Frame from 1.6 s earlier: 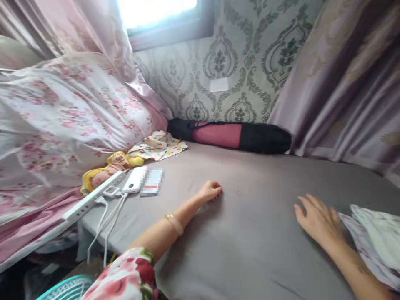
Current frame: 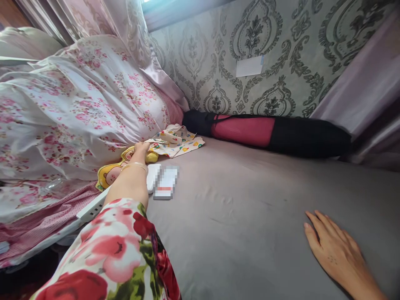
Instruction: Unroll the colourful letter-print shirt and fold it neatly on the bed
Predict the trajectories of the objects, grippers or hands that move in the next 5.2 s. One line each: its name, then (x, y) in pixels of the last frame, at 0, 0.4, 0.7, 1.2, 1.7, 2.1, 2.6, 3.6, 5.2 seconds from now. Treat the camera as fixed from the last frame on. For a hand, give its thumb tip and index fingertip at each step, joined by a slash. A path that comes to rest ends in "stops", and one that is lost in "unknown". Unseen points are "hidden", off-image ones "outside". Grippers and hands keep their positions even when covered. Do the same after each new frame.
colourful letter-print shirt: (175, 141) (190, 139) (204, 138) (222, 165) (230, 175) (288, 214) (281, 228) (297, 215) (286, 162)
right hand: (308, 229)/(306, 213) (308, 227)/(306, 214) (309, 226)/(306, 214) (300, 212)/(293, 205) (300, 197)/(292, 195) outside/(395, 223) (333, 211)/(317, 199) (386, 202)/(381, 210) outside

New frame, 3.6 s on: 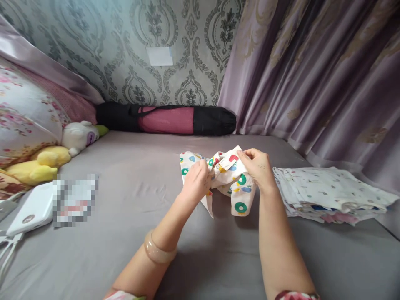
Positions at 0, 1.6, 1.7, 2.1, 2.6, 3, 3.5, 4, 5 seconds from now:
colourful letter-print shirt: (220, 177) (204, 147) (203, 143) (191, 104) (199, 128) (203, 135) (203, 116) (210, 121) (201, 129)
left hand: (206, 176)/(209, 174) (161, 97)/(157, 93) (162, 87)/(159, 87) (149, 49)/(161, 55) (156, 71)/(161, 77) (165, 73)/(158, 68) (164, 63)/(159, 65) (167, 74)/(168, 77) outside/(125, 8)
right hand: (237, 151)/(239, 156) (239, 105)/(243, 103) (240, 95)/(240, 98) (250, 70)/(240, 74) (250, 73)/(240, 77) (257, 67)/(248, 74) (256, 67)/(249, 73) (255, 71)/(258, 74) (310, 55)/(291, 66)

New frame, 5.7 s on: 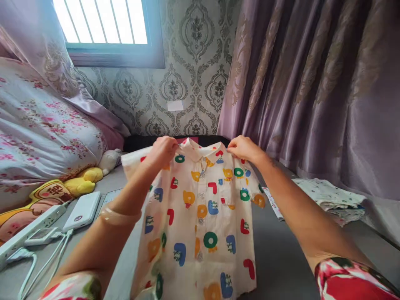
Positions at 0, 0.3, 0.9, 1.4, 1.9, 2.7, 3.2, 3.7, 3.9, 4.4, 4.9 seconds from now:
colourful letter-print shirt: (200, 217) (204, 219) (207, 213) (204, 203) (201, 202) (201, 199) (202, 200) (202, 198) stops
left hand: (176, 147)/(178, 150) (183, 169)/(185, 172) (185, 171)/(187, 172) (187, 167)/(188, 168) (180, 167)/(176, 171) (170, 173)/(166, 172) (192, 165)/(193, 167) (192, 166)/(194, 165) (192, 169)/(194, 166) (190, 174)/(191, 170) (201, 175)/(203, 170)
right hand: (229, 150)/(228, 152) (222, 167)/(221, 168) (219, 168)/(219, 169) (217, 165)/(215, 166) (226, 165)/(228, 170) (238, 177)/(240, 176) (213, 165)/(214, 167) (212, 166)/(212, 166) (214, 168)/(212, 166) (213, 173)/(212, 169) (221, 168)/(218, 166)

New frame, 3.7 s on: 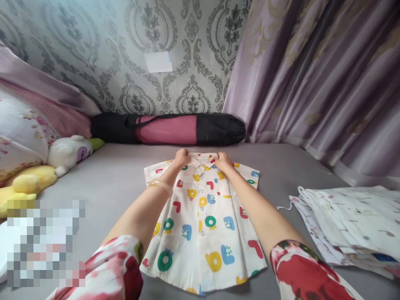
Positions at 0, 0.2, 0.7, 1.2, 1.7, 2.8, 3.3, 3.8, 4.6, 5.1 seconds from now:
left hand: (188, 160)/(190, 157) (187, 164)/(191, 158) (184, 171)/(186, 165) (200, 178)/(203, 169) (278, 277)/(265, 251) (279, 266)/(271, 260) (151, 179)/(148, 183) unknown
right hand: (216, 159)/(215, 159) (218, 163)/(216, 159) (216, 170)/(216, 163) (229, 164)/(224, 160) (236, 180)/(230, 178) (231, 187)/(229, 176) (224, 183)/(222, 175) (168, 188)/(171, 177) (185, 184)/(183, 175) (206, 168)/(212, 161)

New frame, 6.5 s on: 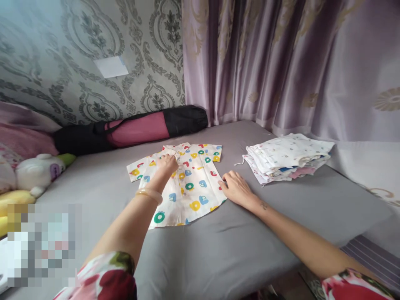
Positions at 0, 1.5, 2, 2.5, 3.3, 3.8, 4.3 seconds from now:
colourful letter-print shirt: (182, 183) (179, 181) (176, 184) stops
right hand: (221, 183)/(222, 182) (220, 194)/(211, 182) (217, 195)/(205, 184) (211, 205)/(203, 199) (183, 153)/(183, 147) (184, 152)/(183, 147) (181, 152)/(182, 146)

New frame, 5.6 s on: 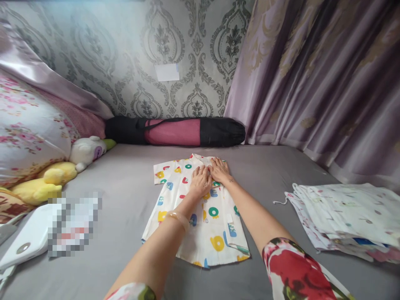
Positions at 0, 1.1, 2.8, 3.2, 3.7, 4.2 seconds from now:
colourful letter-print shirt: (199, 208) (199, 208) (199, 208) (199, 208) (190, 206) (189, 206)
left hand: (209, 176)/(208, 167) (207, 178)/(208, 171) (210, 177)/(208, 172) (174, 203)/(175, 196) (157, 208)/(157, 209) (155, 205)/(154, 212)
right hand: (210, 165)/(212, 159) (215, 181)/(217, 172) (217, 221)/(218, 205) (192, 177)/(193, 170) (185, 162)/(190, 156) (163, 166)/(165, 165)

